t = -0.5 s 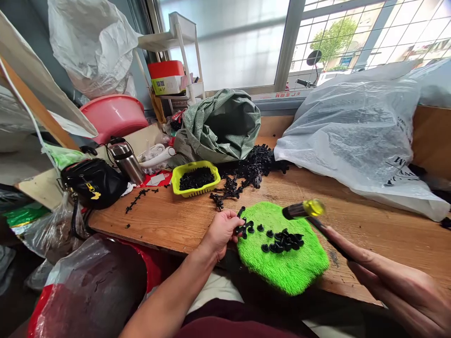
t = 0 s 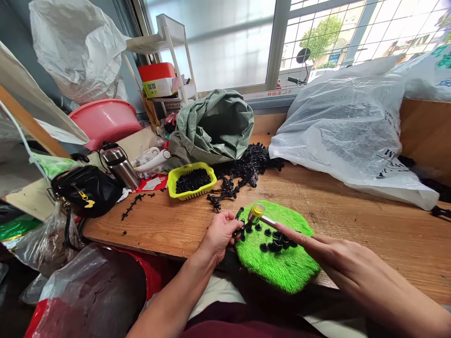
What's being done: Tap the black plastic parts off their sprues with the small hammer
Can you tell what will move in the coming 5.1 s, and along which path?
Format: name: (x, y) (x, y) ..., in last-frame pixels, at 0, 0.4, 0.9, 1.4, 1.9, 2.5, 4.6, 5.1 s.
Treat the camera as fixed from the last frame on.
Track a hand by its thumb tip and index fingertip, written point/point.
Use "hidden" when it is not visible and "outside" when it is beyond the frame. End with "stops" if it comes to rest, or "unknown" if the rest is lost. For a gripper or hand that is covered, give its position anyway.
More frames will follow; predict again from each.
small hammer with yellow and black head: (305, 226) (292, 226) (278, 226) (298, 220) (318, 228) (309, 208) hidden hidden
black plastic sprue: (241, 223) (241, 221) (242, 222) (237, 221) (250, 213) (250, 215) (252, 230) (253, 229)
left hand: (244, 223)/(235, 221) (247, 221)/(236, 219) (248, 222)/(237, 219) (246, 216)/(235, 216) (263, 213)/(249, 211) (265, 213)/(244, 211) (264, 225)/(262, 227) (264, 224)/(263, 225)

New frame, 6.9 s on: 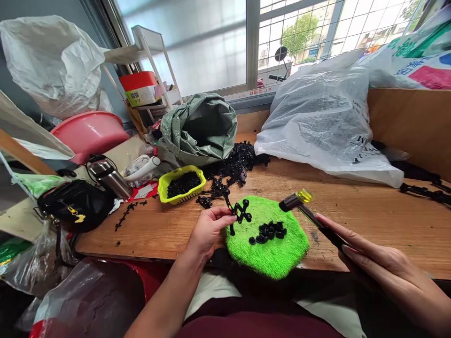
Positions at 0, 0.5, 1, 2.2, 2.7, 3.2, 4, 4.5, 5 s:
small hammer with yellow and black head: hidden hidden (308, 231) hidden hidden hidden hidden (369, 224) (370, 223)
black plastic sprue: (236, 212) (242, 216) (241, 216) (240, 217) (95, 304) hidden hidden hidden hidden
left hand: (240, 218)/(235, 214) (251, 218)/(240, 219) (251, 218)/(238, 219) (251, 219)/(238, 221) (101, 297)/(96, 301) (261, 237)/(274, 221) (206, 199)/(202, 207) (236, 236)/(250, 234) (260, 231)/(257, 229)

